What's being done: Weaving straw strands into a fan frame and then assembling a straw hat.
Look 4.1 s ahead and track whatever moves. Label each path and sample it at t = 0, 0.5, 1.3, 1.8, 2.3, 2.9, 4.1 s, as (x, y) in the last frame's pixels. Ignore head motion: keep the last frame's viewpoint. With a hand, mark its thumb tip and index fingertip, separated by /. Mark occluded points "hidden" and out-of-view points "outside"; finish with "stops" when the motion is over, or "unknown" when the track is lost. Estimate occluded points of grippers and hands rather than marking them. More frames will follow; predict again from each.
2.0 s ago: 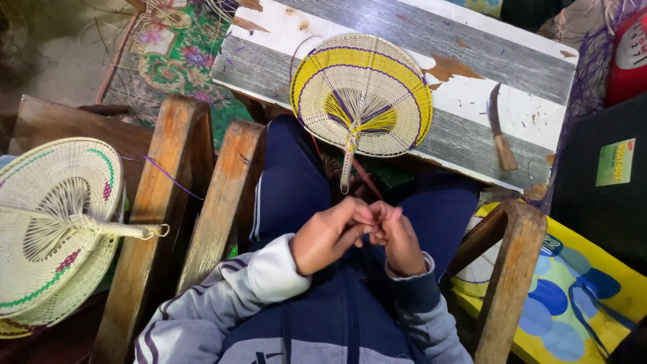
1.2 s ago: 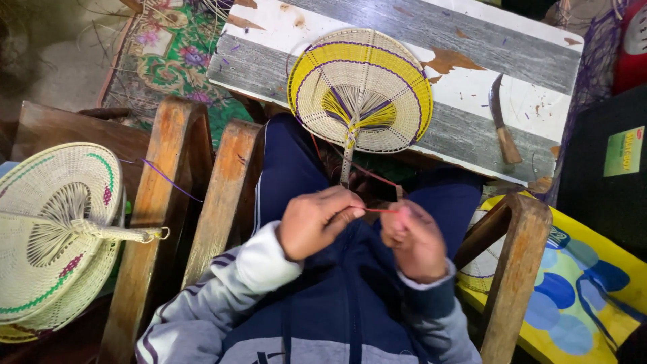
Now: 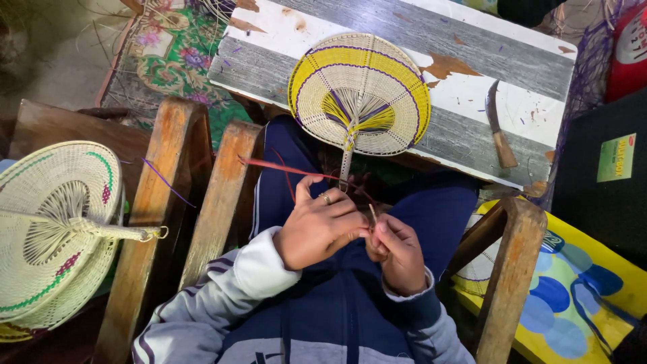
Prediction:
red straw strand: (308, 174) (374, 203) (383, 225) (346, 203) (279, 184) (290, 149) (330, 172)
thin wooden stick: (373, 214) (373, 219) (372, 228) (507, 232) (419, 203) (391, 233) hidden
left hand: (374, 233)/(361, 228) (286, 177)/(288, 184) (377, 244)/(370, 232) (301, 194)/(295, 182) (363, 271)/(374, 209) (393, 268)/(375, 238) (316, 186)/(320, 183)
right hand: (380, 222)/(378, 243) (506, 241)/(498, 267) (379, 233)/(384, 256) (494, 241)/(487, 262) (422, 221)/(414, 230) (395, 239)/(395, 256) (426, 264)/(417, 228)

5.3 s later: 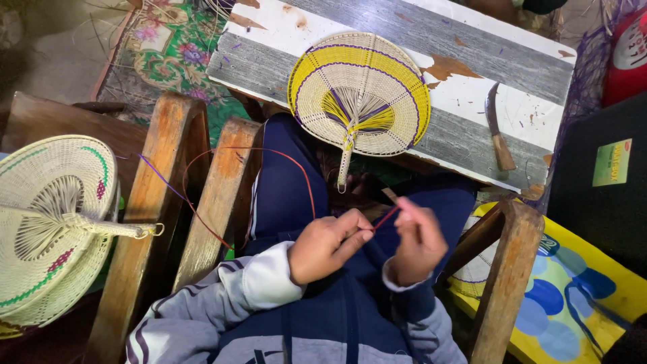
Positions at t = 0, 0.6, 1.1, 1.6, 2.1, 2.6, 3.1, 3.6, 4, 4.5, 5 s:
red straw strand: (293, 162) (308, 161) (295, 163) (308, 168) (311, 184) (286, 168) (344, 191) (340, 150) (413, 216) (369, 173) (333, 176)
thin wooden stick: (392, 198) hidden hidden (420, 175) (375, 212) (399, 207) (424, 201) (371, 191) (362, 197) (351, 206) (341, 213)
left hand: (368, 233)/(366, 232) (365, 226)/(367, 228) (364, 226)/(368, 227) (368, 235)/(364, 237) (367, 231)/(367, 232) (334, 201)/(337, 203) (334, 190)/(337, 189) (357, 229)/(367, 226) (335, 208)/(344, 207) (338, 200)/(341, 197) (327, 190)/(329, 187)
right hand: (407, 210)/(402, 199) (423, 232)/(425, 188) (371, 239)/(368, 212) (433, 195)/(429, 184) (391, 219)/(377, 218) (443, 261)/(442, 270) (422, 221)/(419, 232) (372, 214)/(352, 206) (590, 245)/(591, 243) (383, 225)/(384, 198) (349, 227)/(348, 219)

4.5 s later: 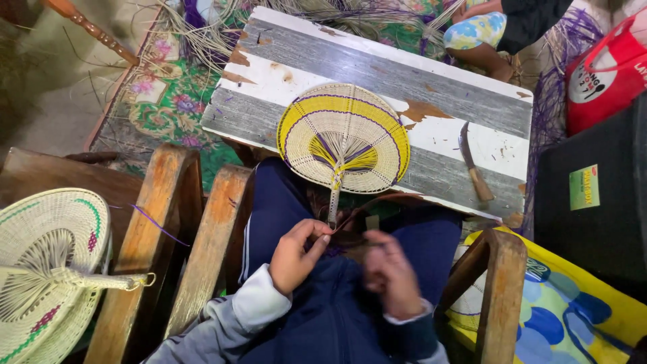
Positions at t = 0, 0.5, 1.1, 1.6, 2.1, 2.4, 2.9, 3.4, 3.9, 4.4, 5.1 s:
red straw strand: (356, 210) (322, 215) (390, 212) (402, 224) (405, 221) (405, 212) (402, 248) (368, 258) (365, 243) (430, 242) (428, 144)
thin wooden stick: (341, 243) (332, 251) (336, 244) (341, 248) (340, 249) (347, 241) (456, 218) (339, 245) (439, 224) (513, 200) (340, 243)
left hand: (327, 238)/(330, 235) (317, 229)/(318, 226) (341, 256)/(342, 254) (344, 260)/(345, 261) (346, 263)/(345, 268) (345, 263)/(344, 263) (342, 276)/(342, 277) (343, 263)/(340, 244) (324, 243)/(321, 246) (337, 260)/(334, 263) (339, 253)/(340, 256)
right hand: (373, 260)/(372, 234) (340, 264)/(339, 256) (350, 262)/(346, 244) (351, 264)/(349, 255) (350, 263)/(352, 260) (358, 255)/(358, 252) (453, 228)/(457, 227) (349, 260)/(349, 256) (427, 248)/(430, 240) (514, 237)/(521, 232) (348, 258)/(343, 248)

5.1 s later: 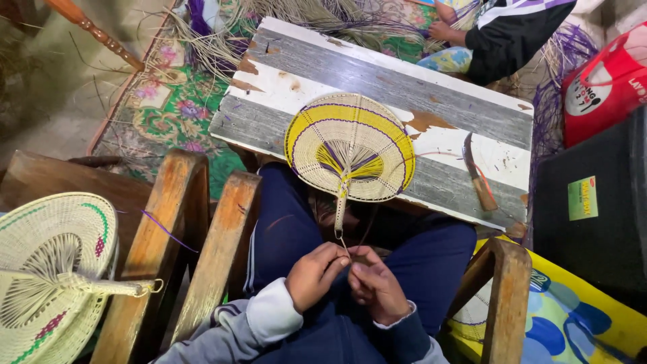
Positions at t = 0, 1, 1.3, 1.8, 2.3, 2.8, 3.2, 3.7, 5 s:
red straw strand: (435, 154) (387, 245) (395, 254) (365, 259) (401, 236) (403, 245) (399, 291) (405, 289) (395, 291)
thin wooden stick: (346, 250) (380, 231) (427, 223) (353, 253) (348, 250) (400, 233) (344, 255) (349, 253) hidden
left hand: (346, 260)/(347, 263) (353, 269)/(343, 276) (354, 276)/(343, 281) (351, 268)/(351, 251) (351, 271)/(346, 272) (346, 278)/(341, 266) (351, 272)/(349, 271) (352, 273)/(350, 273) (355, 282)/(351, 279)
right hand: (354, 266)/(348, 255) (391, 245)/(389, 251) (434, 239)/(433, 248) (366, 264)/(365, 259) (360, 261)/(359, 258) (404, 248)/(403, 244) (354, 269)/(353, 264) (361, 264)/(358, 260) (358, 275)/(355, 273)

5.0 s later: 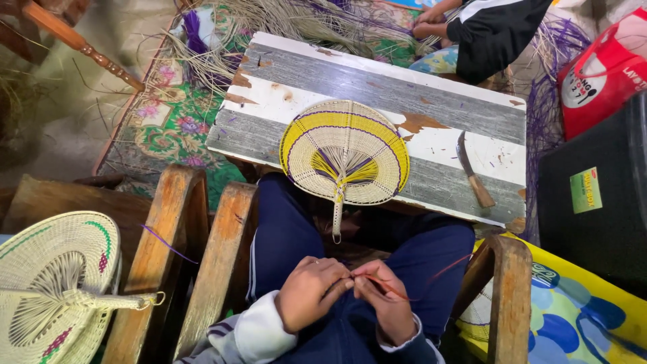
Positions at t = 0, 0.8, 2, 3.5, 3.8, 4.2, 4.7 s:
red straw strand: (394, 291) (424, 253) (377, 234) (412, 263) (415, 247) (386, 269) (390, 267)
thin wooden stick: hidden (456, 233) hidden (358, 256) (408, 235) (368, 257) (401, 235)
left hand: (353, 285)/(350, 281) (339, 295)/(333, 287) (351, 274)/(358, 278) (360, 280)/(359, 278) (363, 295)/(359, 292) (367, 278)/(365, 270) (375, 294)/(371, 293)
right hand: (357, 278)/(354, 276) (452, 250)/(454, 249) (385, 288)/(377, 265) (375, 266)/(372, 265) (410, 251)/(411, 250) (380, 269)/(376, 264) (413, 250)/(412, 250)

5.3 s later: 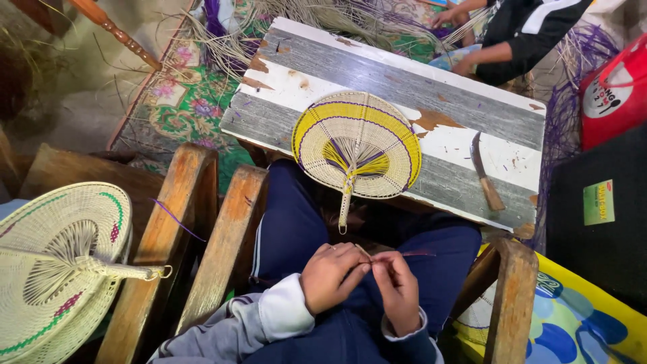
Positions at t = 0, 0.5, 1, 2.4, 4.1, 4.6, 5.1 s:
red straw strand: (394, 256) (372, 266) (333, 213) hidden (208, 258) stops
thin wooden stick: (365, 253) (381, 263) hidden (392, 245) (543, 294) (543, 285) (545, 287)
left hand: (367, 266)/(368, 265) (369, 266)/(362, 266) (324, 225)/(324, 228) (214, 218)/(217, 217) unknown
right hand: (378, 263)/(374, 261) (389, 270)/(391, 286) (460, 277)/(455, 288) (397, 266)/(393, 259) (552, 291)/(554, 301) stops

